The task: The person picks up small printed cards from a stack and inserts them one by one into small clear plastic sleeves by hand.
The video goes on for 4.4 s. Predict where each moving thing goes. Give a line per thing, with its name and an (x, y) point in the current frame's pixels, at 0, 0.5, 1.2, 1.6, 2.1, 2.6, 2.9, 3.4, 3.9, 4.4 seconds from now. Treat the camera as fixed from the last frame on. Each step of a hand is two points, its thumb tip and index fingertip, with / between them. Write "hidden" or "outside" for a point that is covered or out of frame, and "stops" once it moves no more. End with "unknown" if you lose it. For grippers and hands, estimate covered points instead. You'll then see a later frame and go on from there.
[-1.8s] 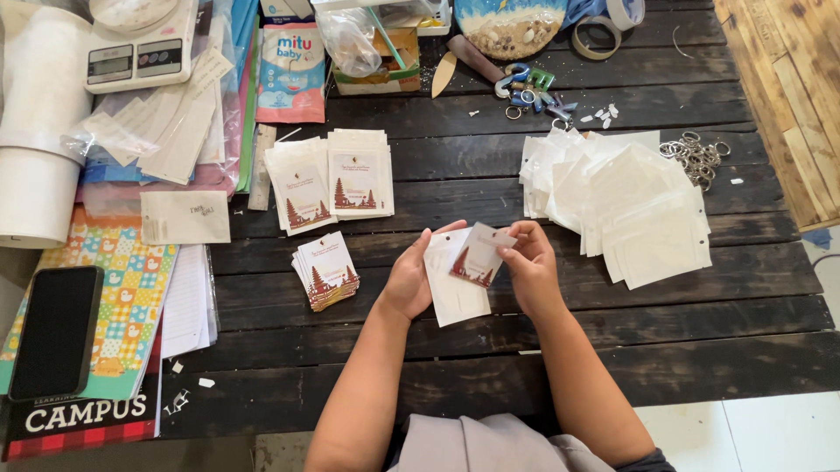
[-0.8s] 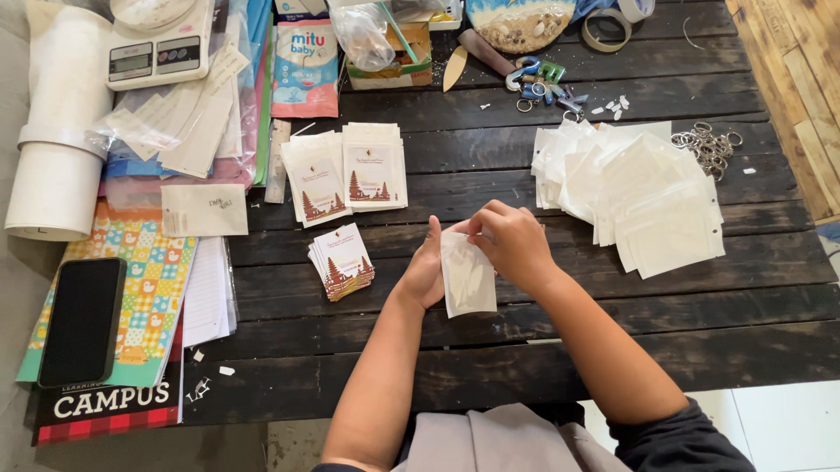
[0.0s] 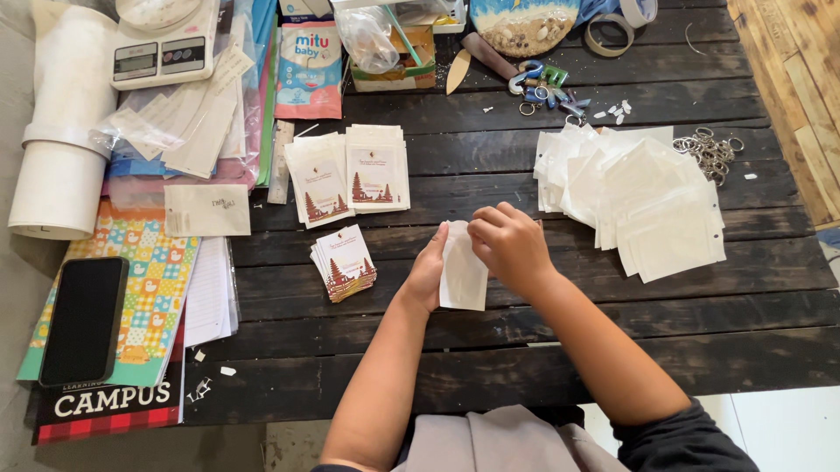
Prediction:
printed card with brown temple design: hidden hidden (512, 263) (510, 266) (525, 249) (518, 196) (506, 188) (503, 208) (504, 213) (503, 217)
small clear plastic sleeve with white backing: (463, 266) (464, 264) (474, 274) (464, 270) (472, 273) stops
left hand: (449, 221)/(482, 236) (449, 224)/(479, 235) (463, 229)/(491, 238) (464, 229)/(485, 233) (467, 234)/(495, 228) (460, 234)/(493, 222) (460, 234)/(496, 224) (465, 236)/(499, 236) stops
right hand: (474, 231)/(475, 236) (473, 234)/(480, 240) (487, 248)/(484, 243) (483, 251)/(483, 248) (480, 233)/(475, 222) (530, 200)/(532, 174) (518, 194)/(538, 176) (512, 211)/(516, 172) (515, 214)/(511, 177) (513, 216)/(504, 182)

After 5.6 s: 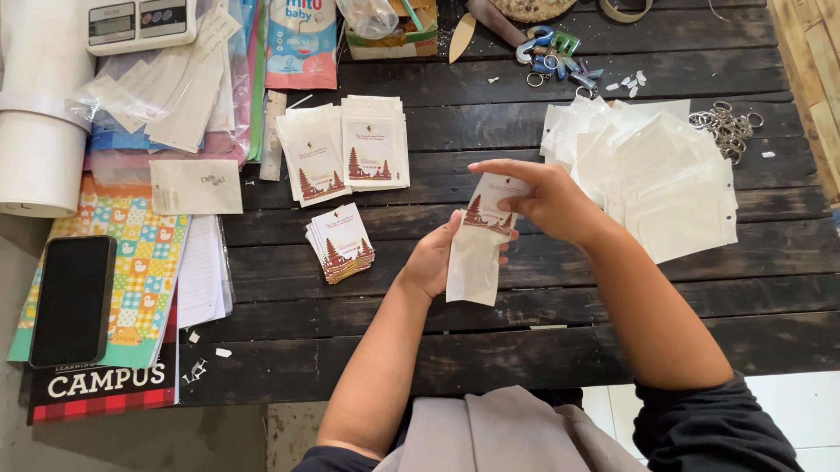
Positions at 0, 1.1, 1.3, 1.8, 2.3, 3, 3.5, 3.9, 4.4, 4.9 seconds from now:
printed card with brown temple design: (496, 205) (500, 209) (497, 213) (491, 205) (490, 212) (489, 214) (478, 217) (475, 230) (472, 243) (468, 259)
left hand: (462, 209)/(502, 216) (465, 208)/(513, 229) (469, 212)/(513, 229) (456, 212)/(504, 223) (453, 209)/(505, 223) (456, 209)/(508, 224) (446, 203)/(501, 210) (443, 205)/(498, 214) (447, 204)/(491, 194) (446, 202)/(485, 187)
right hand: (500, 210)/(479, 172) (497, 229)/(472, 178) (496, 228)/(470, 183) (485, 218)/(484, 193) (486, 217)/(486, 198) (498, 200)/(493, 189) (489, 194)/(486, 182) (490, 206)/(487, 200) (492, 214)/(480, 206) (478, 231)/(473, 228)

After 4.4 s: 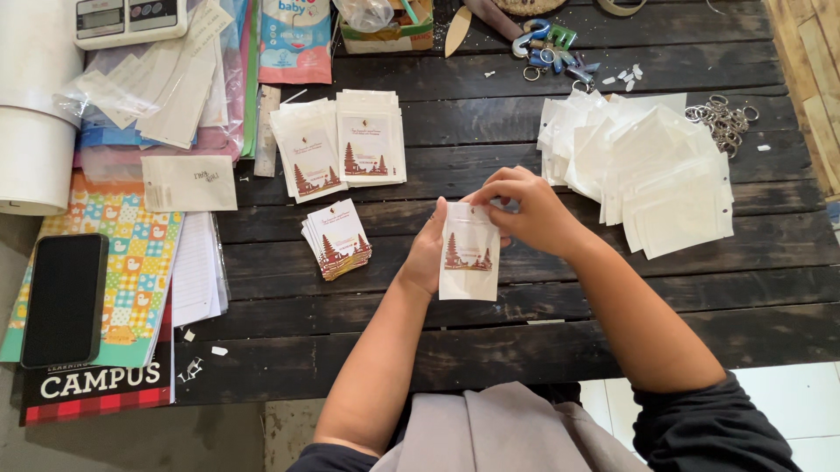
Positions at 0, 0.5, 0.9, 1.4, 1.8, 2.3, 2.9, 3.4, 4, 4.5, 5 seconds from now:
printed card with brown temple design: (470, 239) (466, 255) (468, 251) (478, 240) (486, 245) (481, 244) (491, 246) (471, 243) (478, 220) (443, 205) (316, 152)
small clear plastic sleeve with white backing: (470, 253) (467, 252) (468, 244) (478, 235) (486, 239) (482, 238) (491, 241) (471, 236) (479, 213) (443, 198) (314, 145)
left hand: (444, 200)/(488, 189) (443, 198)/(482, 183) (437, 195)/(477, 178) (474, 203)/(475, 205) (483, 210)/(482, 215) (486, 210)/(483, 211) (477, 198)/(489, 210) (458, 199)/(452, 208) (465, 203)/(456, 193) (420, 198)/(412, 187) (286, 171)/(275, 147)
right hand: (489, 210)/(477, 202) (476, 227)/(470, 224) (481, 208)/(481, 170) (497, 205)/(498, 201) (484, 207)/(493, 206) (503, 197)/(494, 204) (505, 192)/(498, 208) (496, 211)/(501, 206) (505, 206)/(515, 200) (466, 220)/(470, 206) (346, 190)/(336, 154)

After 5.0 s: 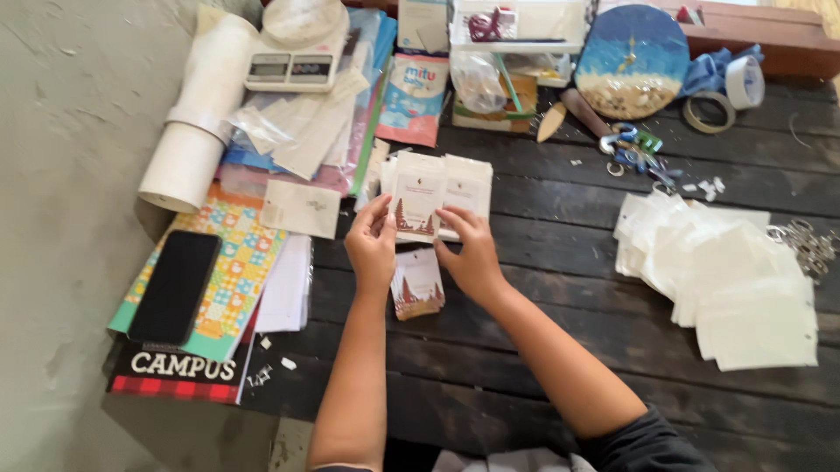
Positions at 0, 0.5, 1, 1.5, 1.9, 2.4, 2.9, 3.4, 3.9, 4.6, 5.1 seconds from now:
small clear plastic sleeve with white backing: (761, 333) (761, 333) (761, 333) (761, 333) (761, 333) (738, 340) (784, 330) (767, 301) (547, 317) (536, 328) (535, 325)
left hand: (391, 216)/(388, 195) (390, 213)/(389, 195) (379, 211)/(384, 199) (475, 253)/(500, 246) (660, 356)/(682, 347) (720, 390)/(736, 354) (717, 389)/(727, 351) (643, 328)/(667, 311) (513, 306)/(526, 295) (518, 322)/(531, 306) (459, 287)/(472, 277)
right hand: (438, 243)/(438, 210) (425, 228)/(424, 202) (436, 237)/(435, 210) (603, 341)/(595, 318) (784, 364)/(801, 352) (780, 357)/(811, 353) (821, 353)/outside (807, 325)/outside (575, 301)/(584, 285) (552, 306)/(559, 287) (563, 292)/(565, 283)

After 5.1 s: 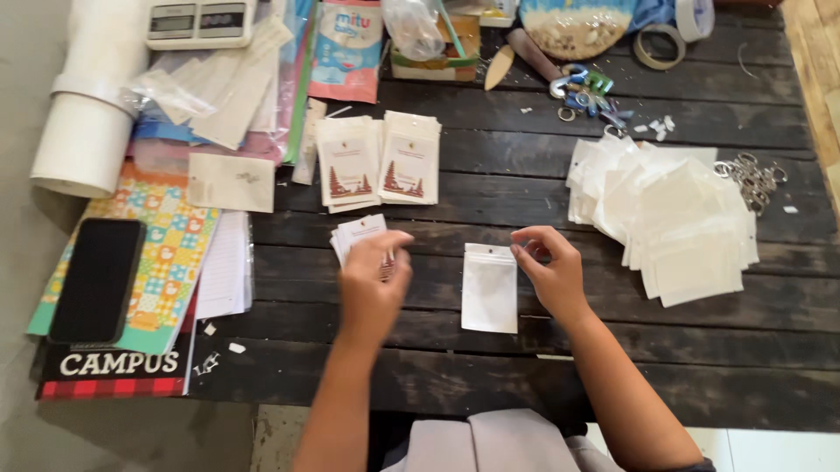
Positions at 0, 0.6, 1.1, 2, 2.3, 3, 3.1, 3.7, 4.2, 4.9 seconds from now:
small clear plastic sleeve with white backing: (490, 288) (490, 288) (490, 288) (490, 288) (490, 288) (488, 271) (492, 269) (497, 268) (493, 272) (496, 276)
printed card with brown temple design: (364, 235) (364, 235) (369, 243) (507, 223) (517, 225) (536, 235) (537, 244) (545, 259) (534, 269) (531, 276)
left hand: (400, 253)/(412, 241) (338, 235)/(333, 221) (339, 236)/(336, 224) (366, 234)/(365, 212) (474, 257)/(467, 226) (491, 249)/(486, 227) (497, 243)/(491, 224) (493, 241)/(490, 227) (492, 219)/(515, 227) (476, 220)/(515, 231)
right hand: (513, 247)/(514, 238) (381, 247)/(385, 220) (383, 248)/(389, 218) (529, 220)/(531, 207) (539, 226)/(541, 202) (544, 221)/(555, 209) (542, 227)/(546, 216) (524, 227)/(524, 219) (514, 235)/(516, 234) (512, 247)/(512, 250)

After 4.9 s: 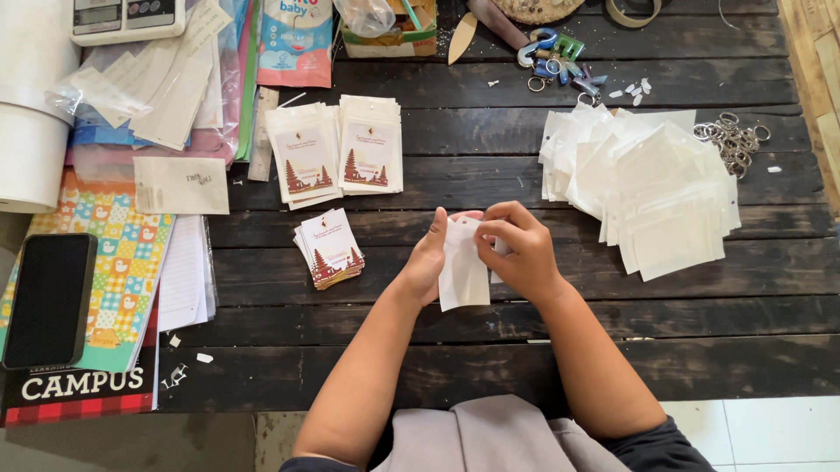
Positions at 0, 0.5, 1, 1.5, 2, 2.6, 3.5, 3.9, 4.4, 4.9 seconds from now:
printed card with brown temple design: (499, 262) (501, 272) (505, 267) (510, 261) (530, 228) (511, 176) (500, 199) (500, 199) (494, 203) (492, 204)
left hand: (440, 207)/(483, 214) (449, 211)/(489, 220) (468, 229)/(499, 232) (460, 219)/(485, 222) (438, 209)/(485, 209) (443, 213)/(492, 218) (453, 216)/(497, 239) stops
right hand: (478, 234)/(478, 237) (476, 240)/(477, 236) (485, 245)/(491, 243) (475, 232)/(470, 228) (539, 227)/(521, 186) (530, 184)/(550, 169) (518, 195)/(530, 176) (518, 194)/(531, 176) (512, 198)/(526, 180) (510, 198)/(522, 180)

